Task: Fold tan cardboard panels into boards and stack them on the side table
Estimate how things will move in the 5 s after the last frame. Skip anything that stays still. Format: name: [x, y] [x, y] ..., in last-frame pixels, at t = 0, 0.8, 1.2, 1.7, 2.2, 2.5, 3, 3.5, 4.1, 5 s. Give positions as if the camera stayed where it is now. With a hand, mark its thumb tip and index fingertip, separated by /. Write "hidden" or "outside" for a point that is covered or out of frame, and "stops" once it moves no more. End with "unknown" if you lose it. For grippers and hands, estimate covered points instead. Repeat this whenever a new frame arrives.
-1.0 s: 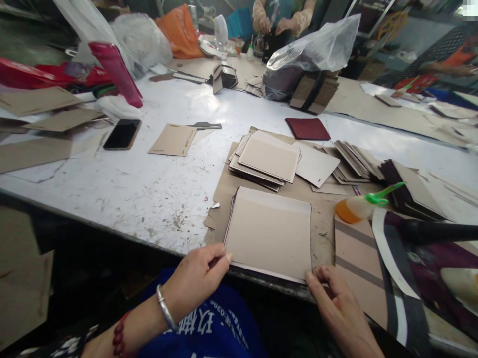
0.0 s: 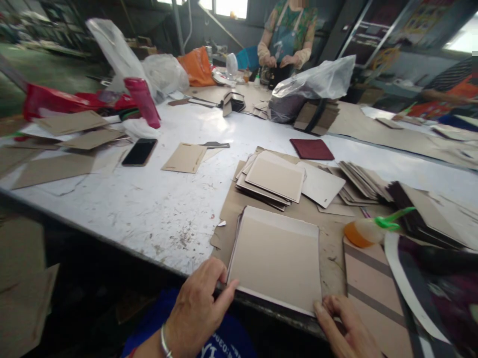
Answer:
left hand: [230, 279]/[225, 284] [231, 286]/[248, 272] [232, 288]/[245, 271] [231, 285]/[248, 272] [238, 290]/[251, 275] [240, 287]/[251, 275] [241, 288]/[250, 273] [238, 289]/[249, 274] [232, 270]/[234, 241] [235, 250]/[236, 232]
right hand: [315, 303]/[322, 320] [317, 302]/[324, 321] [315, 305]/[324, 322] [314, 303]/[320, 318] [318, 303]/[325, 321] [328, 298]/[339, 322] [278, 253]/[288, 224] [268, 257]/[278, 227] [318, 253]/[320, 243] [320, 248]/[326, 240]

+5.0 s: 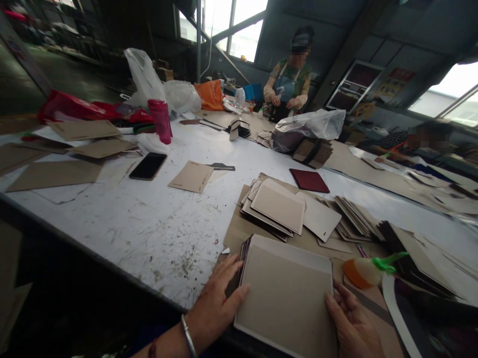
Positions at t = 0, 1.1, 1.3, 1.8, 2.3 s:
left hand: [244, 285]/[243, 264] [253, 273]/[248, 268] [254, 274]/[248, 266] outside outside
right hand: [330, 290]/[331, 280] [327, 293]/[323, 286] [323, 294]/[324, 290] [321, 295]/[323, 289] [320, 298]/[325, 292]

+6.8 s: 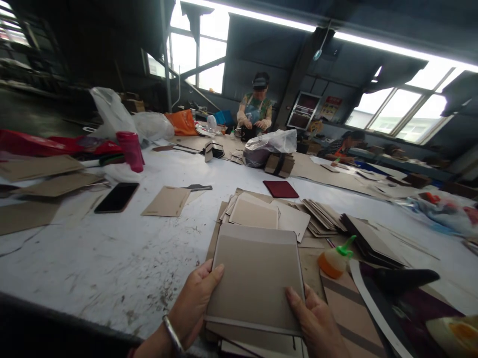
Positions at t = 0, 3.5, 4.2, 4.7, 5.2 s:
tan cardboard board with pale border: [256, 277] [268, 284] [263, 277] [261, 276] [252, 276]
right hand: [291, 286]/[281, 280] [328, 313]/[308, 307] [302, 312]/[292, 294] [291, 303]/[285, 286] [286, 294]/[281, 278]

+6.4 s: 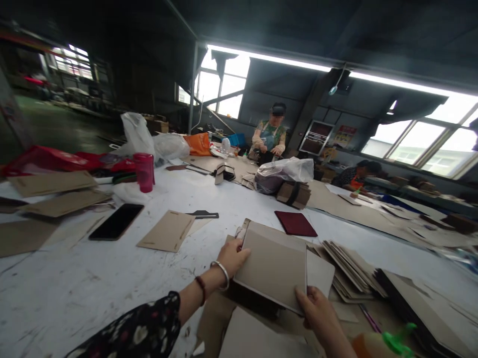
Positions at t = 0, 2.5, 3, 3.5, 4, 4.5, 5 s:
thin tan cardboard panel: [167, 231] hidden [176, 220] [218, 274] outside outside outside

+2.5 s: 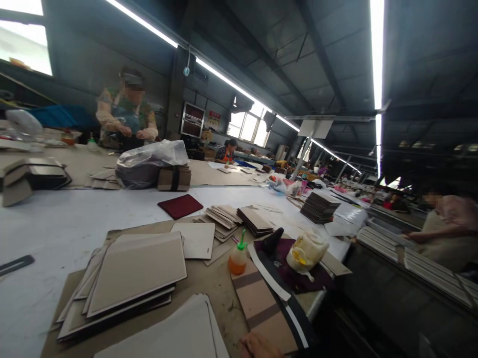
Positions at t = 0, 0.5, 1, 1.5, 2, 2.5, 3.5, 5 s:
thin tan cardboard panel: hidden outside outside outside [218, 328] outside outside outside

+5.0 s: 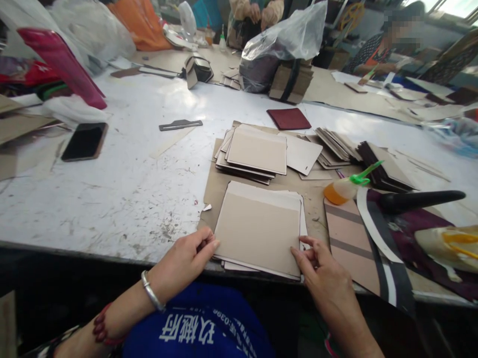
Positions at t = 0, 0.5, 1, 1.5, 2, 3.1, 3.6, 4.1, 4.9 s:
thin tan cardboard panel: [258, 234] [258, 235] [258, 236] [257, 234] [259, 233] [271, 218] stops
pale backing panel with slots: [258, 228] [258, 228] [258, 230] [259, 229] [260, 227] [272, 212] [272, 210] [271, 214] [270, 213]
left hand: [218, 241]/[209, 251] [216, 240]/[208, 250] [218, 240]/[213, 239] [226, 236]/[216, 242] [227, 236]/[216, 241] [235, 223]/[224, 227] [251, 258]/[260, 249] [258, 267]/[262, 249] [252, 270]/[262, 254]
right hand: [297, 248]/[300, 241] [293, 250]/[300, 240] [292, 251]/[299, 239] [297, 247]/[297, 241] [319, 276]/[308, 291] [306, 249]/[313, 271] [316, 255]/[312, 247] [318, 265]/[306, 249] [317, 267]/[306, 251]

